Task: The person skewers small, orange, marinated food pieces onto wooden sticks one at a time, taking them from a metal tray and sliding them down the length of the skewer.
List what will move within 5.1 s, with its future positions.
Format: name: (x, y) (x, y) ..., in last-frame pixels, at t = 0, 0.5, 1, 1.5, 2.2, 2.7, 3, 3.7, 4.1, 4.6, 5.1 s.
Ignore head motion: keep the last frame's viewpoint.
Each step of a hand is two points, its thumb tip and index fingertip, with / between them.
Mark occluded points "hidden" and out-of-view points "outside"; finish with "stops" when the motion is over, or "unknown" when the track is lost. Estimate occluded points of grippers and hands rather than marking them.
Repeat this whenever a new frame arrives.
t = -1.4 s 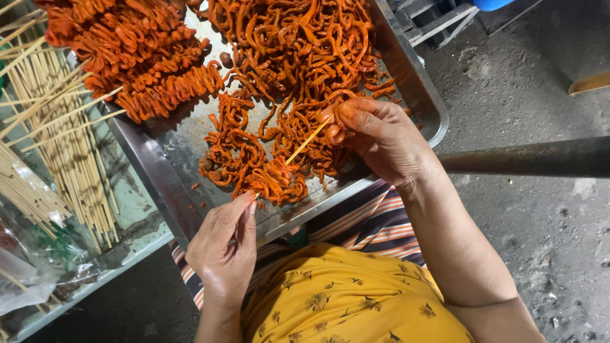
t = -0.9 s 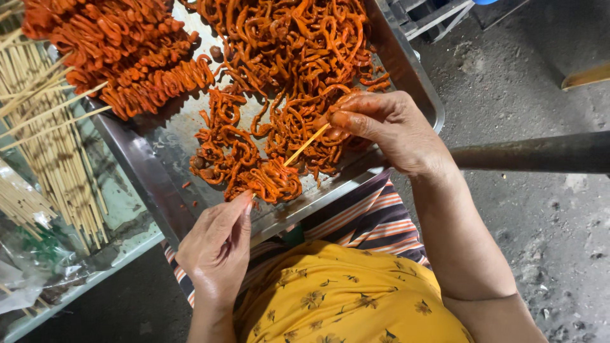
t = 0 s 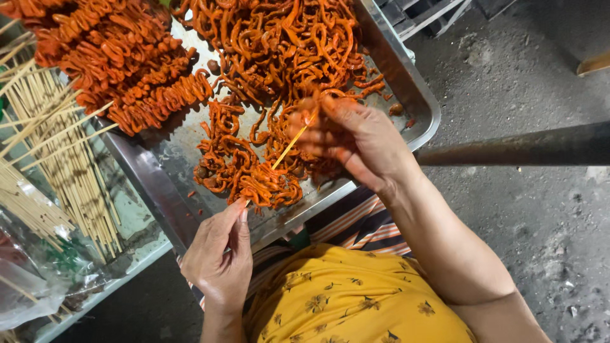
wooden skewer with orange food: (276, 165) (274, 165) (273, 164) (268, 162) (274, 168) (273, 167) (271, 167) (260, 162) (257, 161) (268, 161) (277, 147)
orange marinated food strand: (309, 114) (311, 118) (310, 114) (303, 112) (307, 127) (306, 124) (305, 121) (294, 115) (288, 114) (301, 120) (275, 152)
left hand: (242, 211)/(236, 202) (243, 211)/(236, 202) (241, 211)/(235, 202) (238, 210)/(232, 200) (239, 212)/(233, 204) (239, 211)/(232, 203) (238, 210)/(232, 201) (231, 207)/(229, 202) (230, 209)/(227, 202) (237, 208)/(232, 199) (243, 206)/(235, 196)
right hand: (335, 103)/(311, 107) (332, 112)/(327, 104) (325, 117)/(320, 107) (317, 123)/(316, 111) (324, 116)/(311, 97) (325, 113)/(317, 104) (325, 109)/(318, 102) (319, 109)/(309, 99) (315, 110)/(304, 101) (310, 120)/(305, 110) (286, 145)/(281, 144)

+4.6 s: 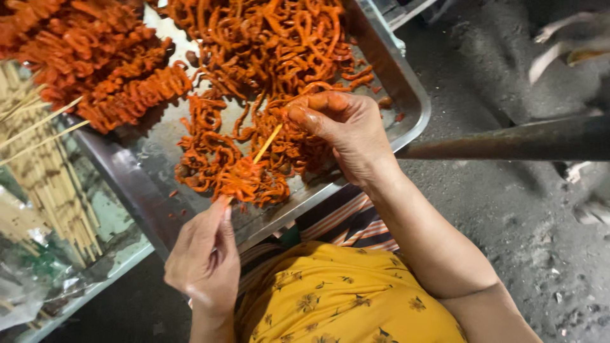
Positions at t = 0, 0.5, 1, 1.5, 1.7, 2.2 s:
wooden skewer with orange food: (256, 160) (266, 145) (266, 151) (229, 140) (220, 137) (225, 141)
orange marinated food strand: (291, 116) (264, 150) (260, 156) (227, 150) (219, 147) (222, 150)
left hand: (225, 209)/(219, 200) (231, 207)/(223, 197) (231, 210)/(225, 199) (207, 210)/(200, 200) stops
right hand: (300, 116)/(295, 106) (275, 144)/(270, 142) (267, 165)/(258, 148) (289, 166)/(277, 146) (354, 103)/(352, 87) (330, 100)/(334, 87)

